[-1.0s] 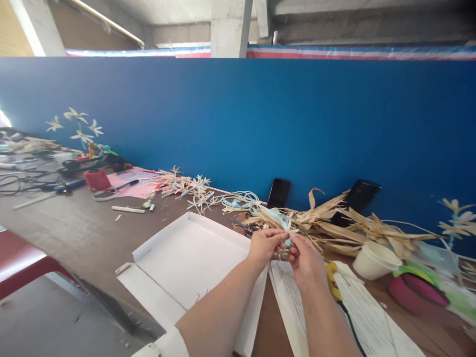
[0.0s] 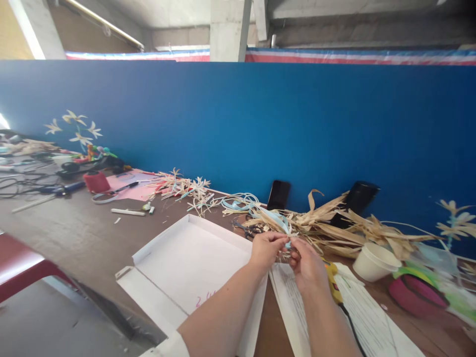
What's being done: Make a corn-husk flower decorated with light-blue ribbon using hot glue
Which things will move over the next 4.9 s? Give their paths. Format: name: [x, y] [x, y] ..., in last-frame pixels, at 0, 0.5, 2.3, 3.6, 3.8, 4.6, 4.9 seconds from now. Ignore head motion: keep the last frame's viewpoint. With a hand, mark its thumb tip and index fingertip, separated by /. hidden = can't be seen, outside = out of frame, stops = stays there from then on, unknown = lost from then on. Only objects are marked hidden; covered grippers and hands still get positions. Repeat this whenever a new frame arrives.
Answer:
left hand: [290, 238]/[289, 237] [289, 240]/[291, 238] [284, 236]/[286, 236] [286, 234]/[284, 227] [275, 224]/[272, 221] [287, 236]/[287, 234] [287, 236]/[287, 234]

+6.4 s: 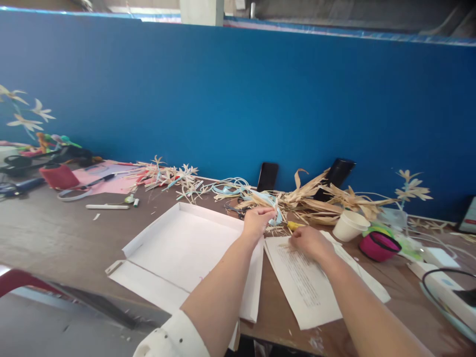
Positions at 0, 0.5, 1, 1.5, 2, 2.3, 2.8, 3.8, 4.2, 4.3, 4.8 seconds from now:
small corn-husk petal: hidden hidden hidden [295, 228] [294, 209] [292, 209] stops
left hand: [277, 212]/[276, 210] [277, 213]/[276, 210] [277, 213]/[277, 210] [279, 212]/[277, 210] [281, 212]/[278, 211] [282, 213]/[280, 212] [284, 214]/[282, 213] stops
right hand: [293, 238]/[293, 241] [300, 240]/[298, 239] [287, 243]/[285, 247] [298, 224]/[298, 226] [297, 207]/[300, 208] [294, 209]/[296, 210] stops

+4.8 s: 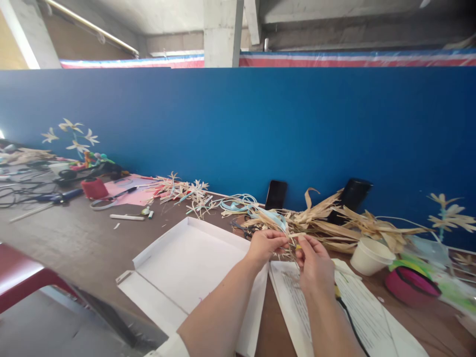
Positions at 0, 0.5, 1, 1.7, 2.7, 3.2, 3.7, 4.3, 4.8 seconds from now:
yellow hot glue gun: [336, 289] [336, 289] [320, 266] [330, 249] [358, 247] [347, 248] [336, 255] [327, 255] [326, 254]
right hand: [299, 235]/[301, 235] [335, 235]/[342, 232] [326, 274]/[339, 279] [329, 264]/[340, 260] [340, 266]/[346, 252] [335, 266]/[333, 256] [327, 270]/[329, 273] [319, 269]/[320, 268] [318, 268]/[320, 268]

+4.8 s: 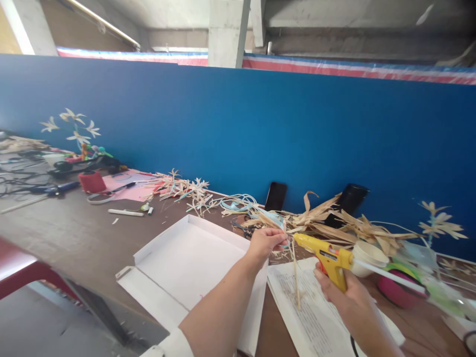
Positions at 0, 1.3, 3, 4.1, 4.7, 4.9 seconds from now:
yellow hot glue gun: [327, 255] [330, 255] [323, 263] [334, 273] stops
right hand: [319, 268]/[320, 268] [320, 269]/[322, 269] [317, 262]/[321, 270] [294, 236]/[292, 236] [296, 237]/[294, 241] [300, 237]/[297, 241]

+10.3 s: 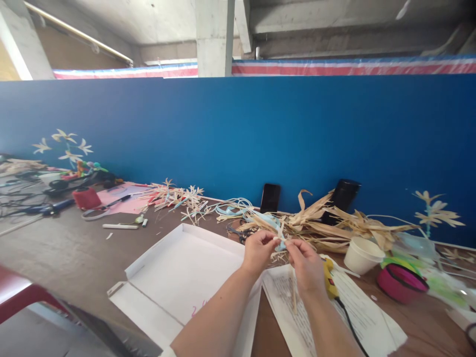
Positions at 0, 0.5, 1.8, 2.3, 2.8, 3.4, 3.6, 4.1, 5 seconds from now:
right hand: [287, 241]/[286, 245] [284, 242]/[283, 249] [316, 260]/[318, 263] [306, 291]/[306, 294] [309, 291]/[311, 297] [316, 290]/[312, 285] [308, 293]/[302, 292] [297, 297]/[294, 301] [286, 232]/[290, 231]

